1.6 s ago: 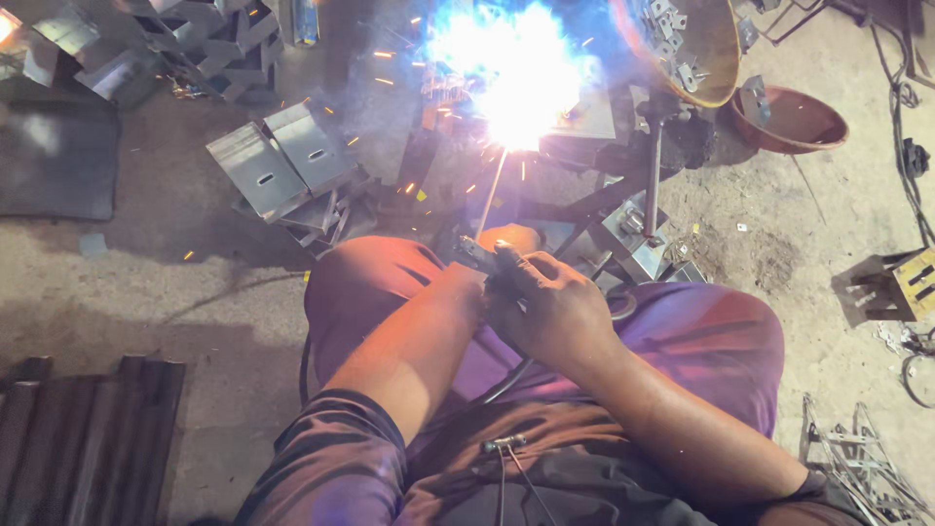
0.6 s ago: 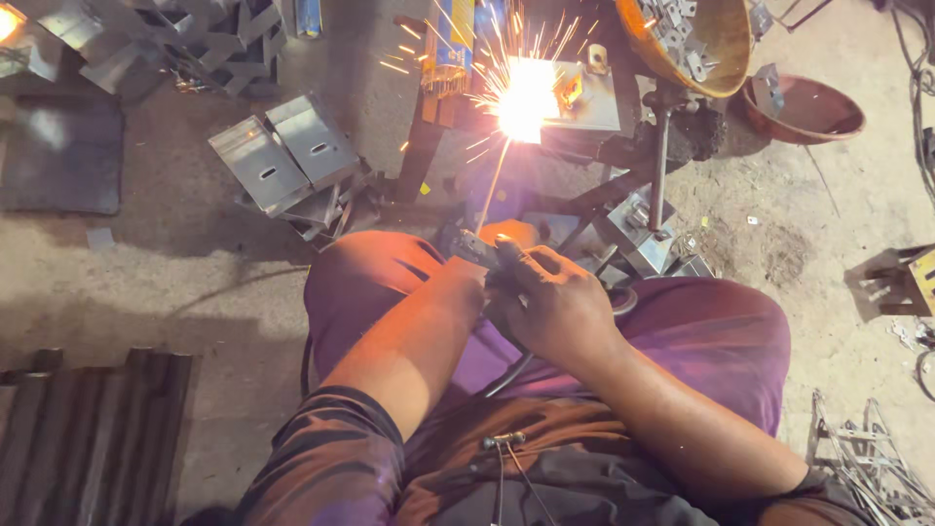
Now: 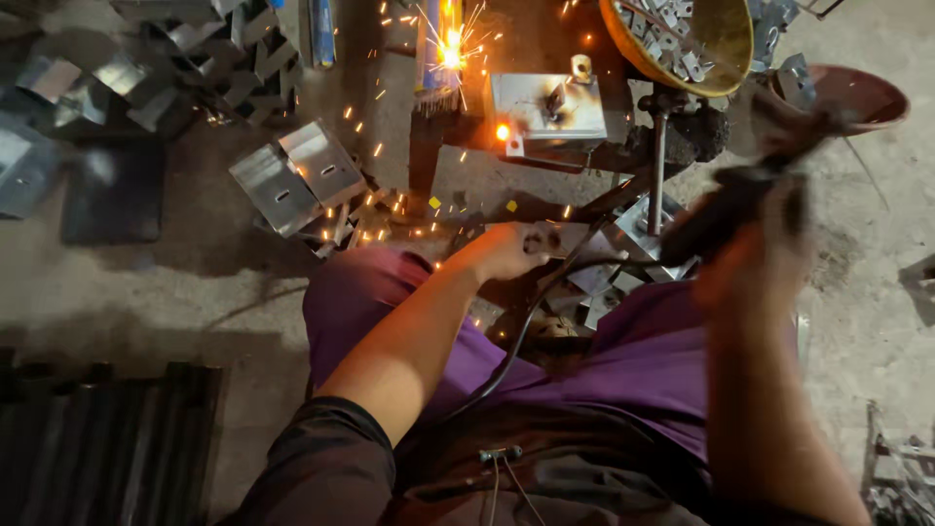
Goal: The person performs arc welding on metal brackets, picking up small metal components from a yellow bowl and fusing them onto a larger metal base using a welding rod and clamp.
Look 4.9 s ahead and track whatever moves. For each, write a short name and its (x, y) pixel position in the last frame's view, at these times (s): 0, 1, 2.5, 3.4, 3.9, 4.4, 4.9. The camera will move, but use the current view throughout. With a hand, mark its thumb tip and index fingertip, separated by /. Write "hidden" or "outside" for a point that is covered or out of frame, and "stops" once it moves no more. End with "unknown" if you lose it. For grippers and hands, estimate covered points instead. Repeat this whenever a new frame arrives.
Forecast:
welding electrode holder with rod: (738, 197) (743, 392) (886, 433) hidden hidden hidden hidden
galvanized metal box bracket: hidden (679, 252) (679, 252) (679, 252) (663, 248) (669, 235) (555, 116)
left hand: (545, 257)/(542, 240) (504, 129)/(514, 143) (630, 130)/(623, 120) (599, 138)/(585, 129) (605, 146)/(592, 137) (536, 78)/(533, 91) (519, 115)/(498, 98)
right hand: (761, 195)/(750, 169) (751, 379)/(737, 383) (883, 406)/(868, 406) (622, 270)/(617, 262) (660, 253)/(658, 249) (746, 215)/(725, 212) (598, 142)/(607, 137)

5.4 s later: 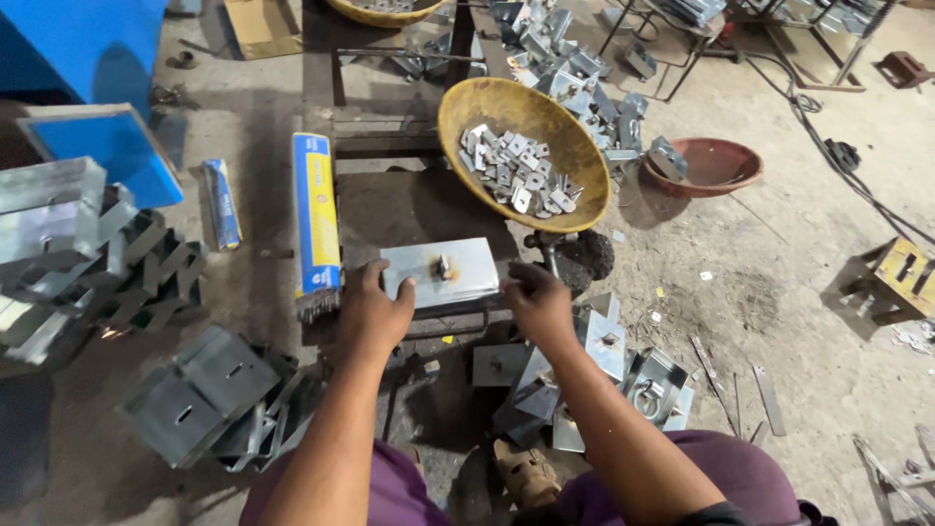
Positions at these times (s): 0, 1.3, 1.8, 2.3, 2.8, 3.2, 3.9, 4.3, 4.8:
welding electrode holder with rod: hidden hidden hidden hidden hidden (783, 440) (879, 347) (719, 343) (574, 395)
small metal tab with hole: hidden hidden (524, 160) (509, 243) (492, 330) (469, 310) (417, 303) (399, 311) (398, 308)
left hand: (409, 281)/(383, 262) (413, 264)/(401, 253) (427, 269)/(421, 261) (470, 286)/(495, 303) (499, 328)/(498, 323) (476, 321)/(474, 308) (414, 316)/(410, 315) (401, 321)/(389, 312) (397, 316)/(392, 315)
right hand: (507, 280)/(513, 264) (497, 167)/(498, 140) (510, 174)/(509, 164) (479, 303)/(492, 244) (545, 321)/(541, 279) (746, 417)/(776, 419) (924, 391)/(882, 356) (714, 366)/(694, 328) (539, 452)/(575, 393)

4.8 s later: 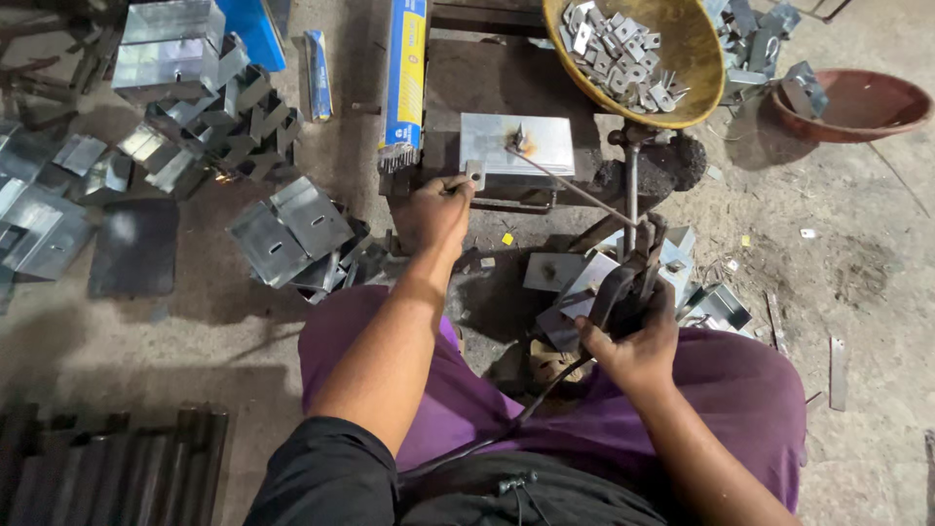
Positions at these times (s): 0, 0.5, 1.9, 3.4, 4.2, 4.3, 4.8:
welding electrode holder with rod: (631, 278) (614, 280) (627, 261) (634, 263) (484, 324) (476, 326) (458, 308)
small metal tab with hole: (475, 175) (473, 177) hidden hidden (497, 184) stops
left hand: (472, 182)/(468, 181) (469, 184)/(466, 187) (465, 184)/(462, 186) (462, 181)/(450, 172) (538, 271)/(532, 262) (545, 296)/(541, 276) (540, 305)/(540, 285)
right hand: (582, 320)/(632, 278) (566, 320)/(613, 280) (582, 308)/(616, 271) (589, 295)/(629, 264) (510, 387)/(514, 318) (499, 390)/(496, 319) (485, 378)/(466, 307)

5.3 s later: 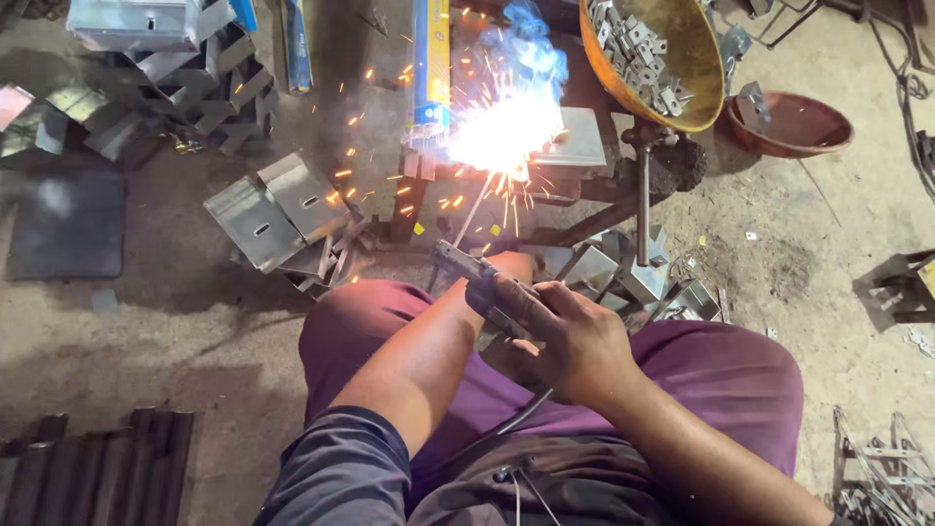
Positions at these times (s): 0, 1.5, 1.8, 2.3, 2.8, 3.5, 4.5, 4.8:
welding electrode holder with rod: (489, 286) (526, 265) (768, 202) (772, 237) (740, 234) (702, 216) (695, 190) (709, 218)
galvanized metal box bracket: (549, 139) (549, 139) (549, 139) (557, 134) (535, 140) (526, 142) stops
small metal tab with hole: (526, 167) (526, 167) (526, 167) (540, 122) (551, 85) (546, 107) stops
small metal tab with hole: hidden hidden hidden hidden hidden (482, 228) (500, 199) (488, 184)
left hand: (535, 296)/(530, 284) (538, 294)/(528, 279) (549, 279)/(540, 267) (566, 123)/(539, 112) (521, 118)/(521, 123) (495, 238)/(493, 220) (498, 210)/(490, 213) (480, 198)/(469, 203)
right hand: (512, 350)/(497, 279) (530, 321)/(540, 246) (711, 252)/(761, 204) (761, 245)/(751, 236) (726, 244)/(729, 227) (677, 222)/(714, 192) (669, 208)/(708, 178) (681, 219)/(707, 204)

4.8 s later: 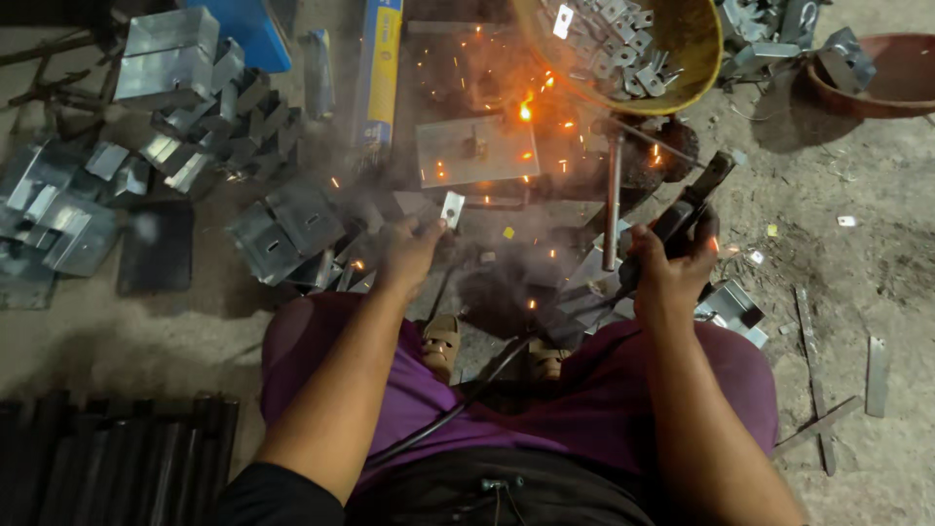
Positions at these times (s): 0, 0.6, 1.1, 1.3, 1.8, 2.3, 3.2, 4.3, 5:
welding electrode holder with rod: (676, 222) (599, 263) (579, 269) (575, 270) (572, 265) (575, 262) (573, 263) (540, 294) (403, 340)
left hand: (442, 224)/(437, 228) (447, 212)/(450, 224) (446, 212)/(443, 229) (446, 213)/(443, 227) (447, 215)/(444, 226) (446, 219)/(447, 227) (446, 215)/(447, 219) (495, 253)/(492, 263) (517, 300)/(507, 295)
right hand: (638, 227)/(676, 204) (562, 292)/(617, 242) (542, 293)/(582, 250) (539, 293)/(579, 249) (539, 287)/(571, 250) (546, 282)/(571, 252) (547, 281)/(570, 250) (524, 317)/(564, 256) (407, 365)/(406, 323)

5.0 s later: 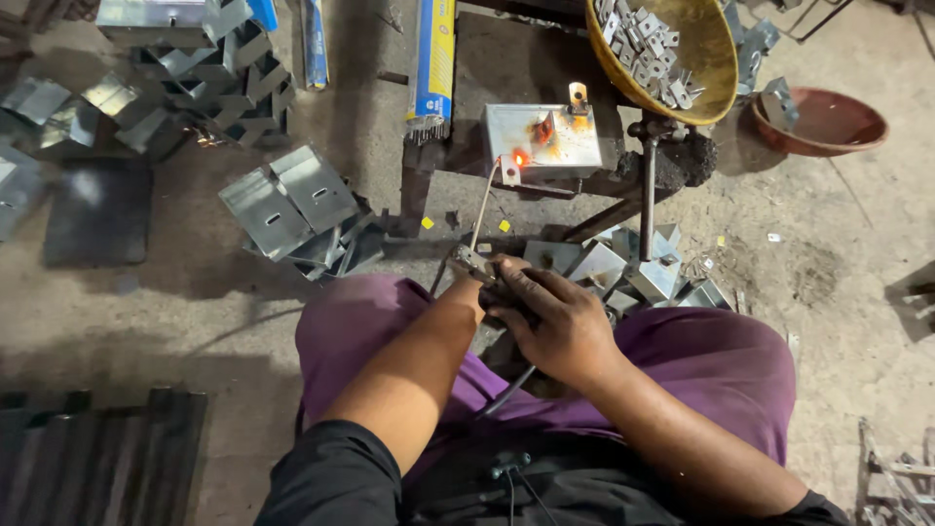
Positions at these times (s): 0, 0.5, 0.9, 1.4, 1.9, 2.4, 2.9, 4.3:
welding electrode holder with rod: (497, 285) (472, 265) (469, 265) (472, 259) (472, 254) (543, 238) (834, 315) (811, 494)
galvanized metal box bracket: (542, 139) (542, 139) (542, 139) (542, 139) (542, 139) (542, 139) (542, 139) (652, 251)
small metal tab with hole: (577, 96) (577, 96) (577, 96) (577, 96) (577, 96) (577, 96) (577, 96) (729, 243)
left hand: (534, 270)/(521, 265) (537, 275)/(526, 267) (539, 276)/(529, 266) (538, 280)/(529, 266) (537, 284)/(529, 267) (533, 288)/(528, 267) (561, 216)/(560, 209) (640, 240)/(623, 247)
right hand: (497, 311)/(505, 267) (477, 295)/(481, 249) (470, 293)/(475, 245) (472, 285)/(477, 239) (478, 283)/(485, 235) (537, 247)/(546, 216) (888, 311)/(834, 300) (807, 460)/(793, 477)

